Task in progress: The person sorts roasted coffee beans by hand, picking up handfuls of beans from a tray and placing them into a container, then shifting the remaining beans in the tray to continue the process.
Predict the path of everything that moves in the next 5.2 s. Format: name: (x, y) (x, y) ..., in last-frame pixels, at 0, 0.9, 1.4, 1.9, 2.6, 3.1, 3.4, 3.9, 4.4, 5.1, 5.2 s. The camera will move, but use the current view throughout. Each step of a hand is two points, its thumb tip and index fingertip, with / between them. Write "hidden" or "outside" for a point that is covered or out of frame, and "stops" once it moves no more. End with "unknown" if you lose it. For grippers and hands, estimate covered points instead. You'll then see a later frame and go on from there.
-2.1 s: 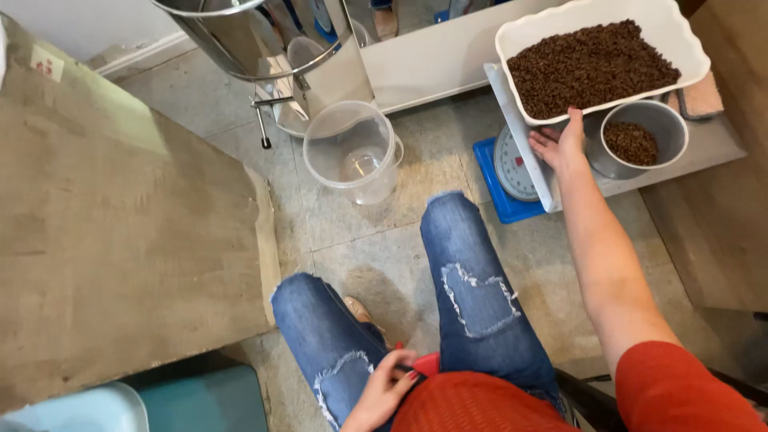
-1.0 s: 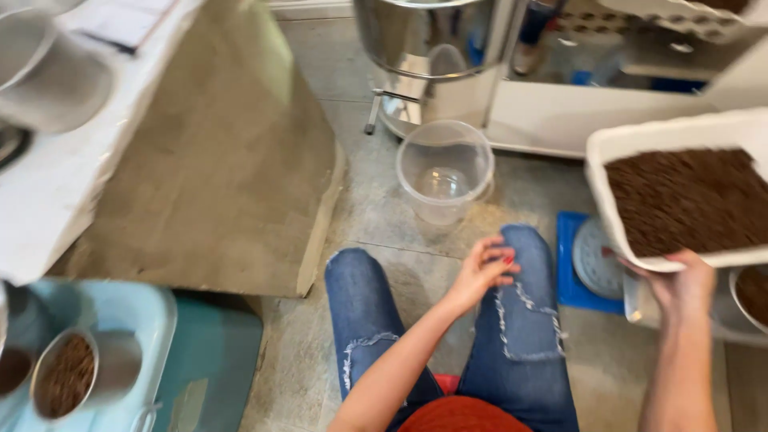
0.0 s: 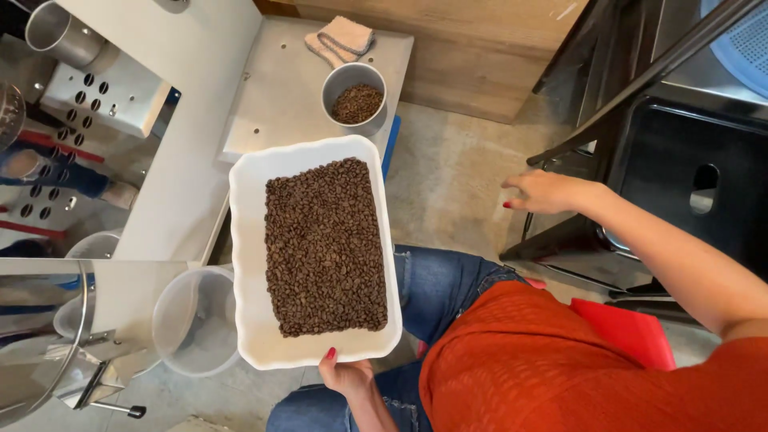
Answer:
white plastic tray of coffee beans: (316, 252) (308, 261) (311, 256) (306, 274) (313, 277) (316, 272) (310, 272) stops
metal cup with coffee beans: (355, 98) (355, 98) (355, 98) (337, 103) (315, 115) stops
left hand: (333, 353)/(314, 320) (340, 351)/(313, 335) (337, 357)/(316, 335) (332, 378)/(304, 355) (336, 385)/(303, 365) (338, 385)/(307, 364) (336, 386)/(307, 365) (335, 383)/(307, 364) (334, 380)/(298, 365) stops
right hand: (512, 204)/(508, 185) (574, 291)/(566, 287) (518, 245)/(515, 242) (364, 118)/(360, 115) (300, 263)/(294, 269) (295, 278)/(294, 280) (316, 273)/(314, 284) (314, 294)/(313, 298) (306, 273)/(313, 287) (314, 244)/(302, 246) (311, 245)/(300, 247)

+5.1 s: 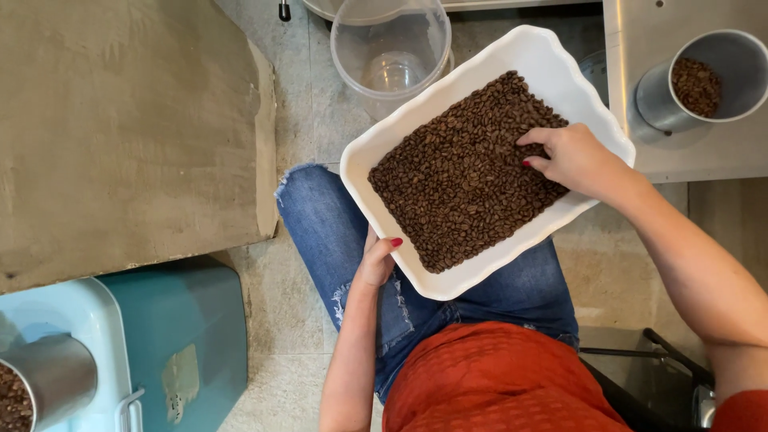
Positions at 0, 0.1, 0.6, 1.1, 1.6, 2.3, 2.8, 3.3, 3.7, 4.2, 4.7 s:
white plastic tray of coffee beans: (484, 164) (484, 165) (483, 167) (488, 169) (504, 174) (497, 174) (496, 172) (499, 170) (498, 169) (471, 179) (455, 181)
left hand: (398, 246)/(384, 197) (399, 248)/(386, 197) (397, 249)/(388, 203) (400, 248)/(391, 202) (400, 239)/(401, 196) (393, 239)/(396, 196) (394, 237)/(400, 193) (400, 236)/(403, 193) (401, 232)/(398, 189) (374, 250)/(358, 190) (354, 236)/(340, 195)
right hand: (534, 159)/(523, 145) (535, 157)/(524, 145) (502, 181)/(492, 178) (530, 167)/(519, 178) outside (557, 187)/(558, 150) (501, 180)/(482, 160) (581, 149)/(572, 136) (560, 150)/(554, 140) (523, 142)/(529, 142) (494, 163)/(499, 162)

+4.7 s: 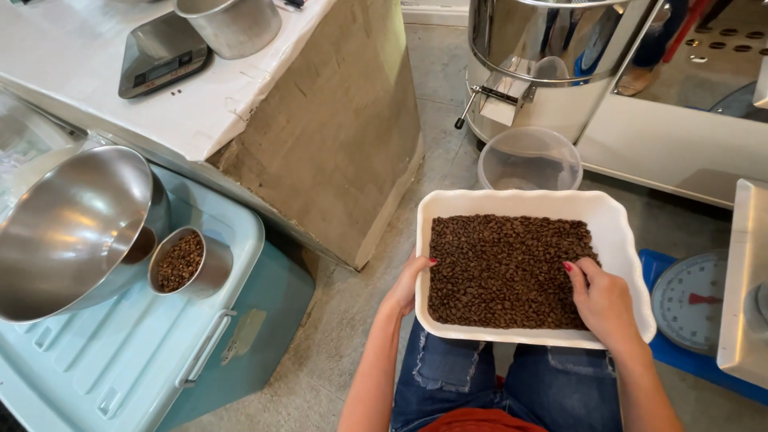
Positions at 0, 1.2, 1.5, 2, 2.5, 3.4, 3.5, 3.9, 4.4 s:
white plastic tray of coffee beans: (530, 269) (538, 261) (536, 261) (554, 274) (569, 284) (549, 258) (553, 253) (555, 237) (554, 242)
left hand: (430, 265)/(433, 235) (511, 261)/(501, 249) (513, 260)/(514, 254) (493, 221)/(494, 195) (520, 214)/(519, 197) (509, 197)/(501, 184) (508, 191)/(502, 175) stops
right hand: (571, 270)/(576, 273) (589, 263)/(591, 264) (612, 266)/(598, 258) (632, 288)/(621, 269) outside (512, 258)/(508, 241) (510, 270)/(505, 247) (538, 274)/(516, 258) (529, 256)/(523, 246)

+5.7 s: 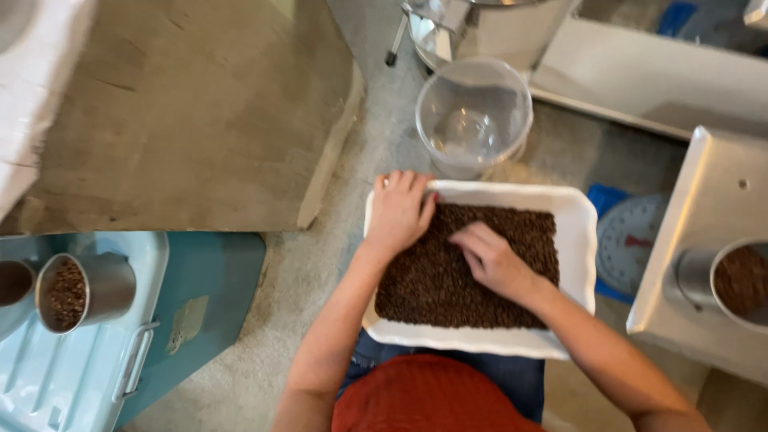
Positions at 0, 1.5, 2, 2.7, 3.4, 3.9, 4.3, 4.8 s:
white plastic tray of coffee beans: (478, 269) (489, 287) stops
left hand: (431, 198)/(431, 181) (430, 184)/(438, 162) (435, 186)/(443, 169) stops
right hand: (466, 242)/(452, 241) (493, 238)/(491, 235) (473, 259)/(467, 247) (502, 272)/(491, 278) (467, 305)/(463, 295) (477, 297)/(475, 293) (471, 294)/(462, 291) (475, 289)/(468, 290)

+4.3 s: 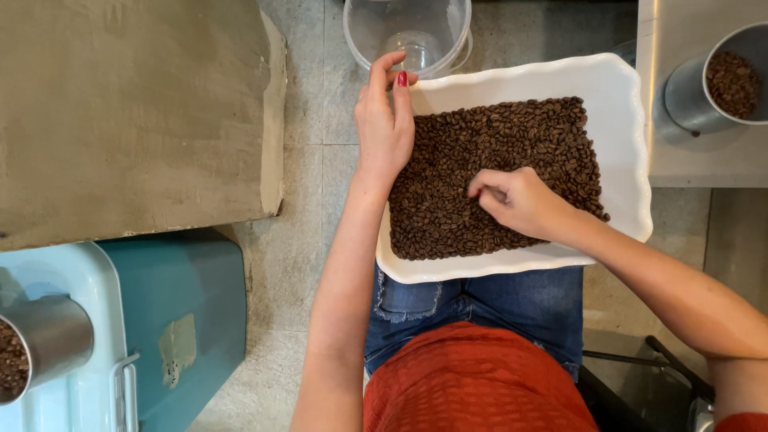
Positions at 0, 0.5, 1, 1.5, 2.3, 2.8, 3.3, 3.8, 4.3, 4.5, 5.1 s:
right hand: (485, 198)/(473, 199) (486, 189)/(480, 193) (474, 217)/(460, 205) (499, 175)/(492, 164) (472, 160)/(463, 154) (493, 162)/(483, 172) (462, 176)/(454, 168) (494, 160)/(487, 162) (458, 185)/(453, 180) (477, 176)/(472, 178) (476, 193)/(469, 193)

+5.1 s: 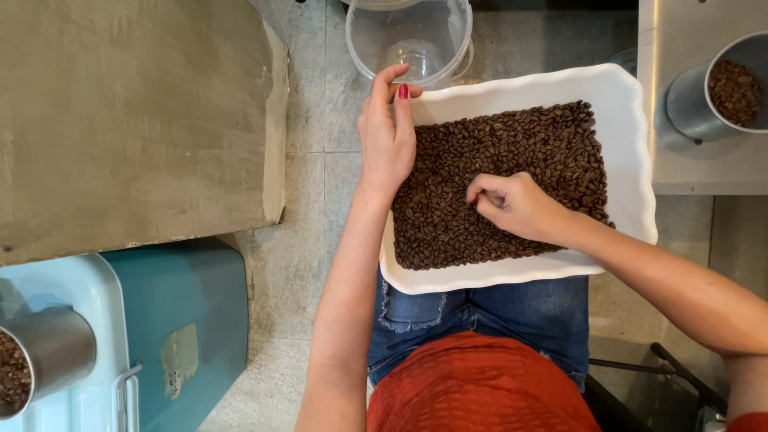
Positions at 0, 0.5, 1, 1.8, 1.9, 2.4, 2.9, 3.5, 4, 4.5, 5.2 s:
left hand: (402, 94)/(405, 69) (401, 95)/(405, 68) (402, 94)/(405, 68) (402, 94)/(405, 68) (403, 94)/(406, 68) (401, 94)/(405, 67) (402, 92)/(412, 71) (402, 95)/(412, 76) (406, 96)/(409, 71) (406, 95)/(411, 71) (420, 110)/(422, 83)
right hand: (480, 205)/(473, 205) (475, 205)/(468, 199) (486, 207)/(476, 208) (473, 204)/(468, 204) (475, 186)/(478, 196) (465, 200)/(450, 194) (505, 229)/(494, 219) (484, 174)/(473, 166) (486, 175)/(483, 171) (503, 165)/(488, 181) (532, 143)/(521, 146)

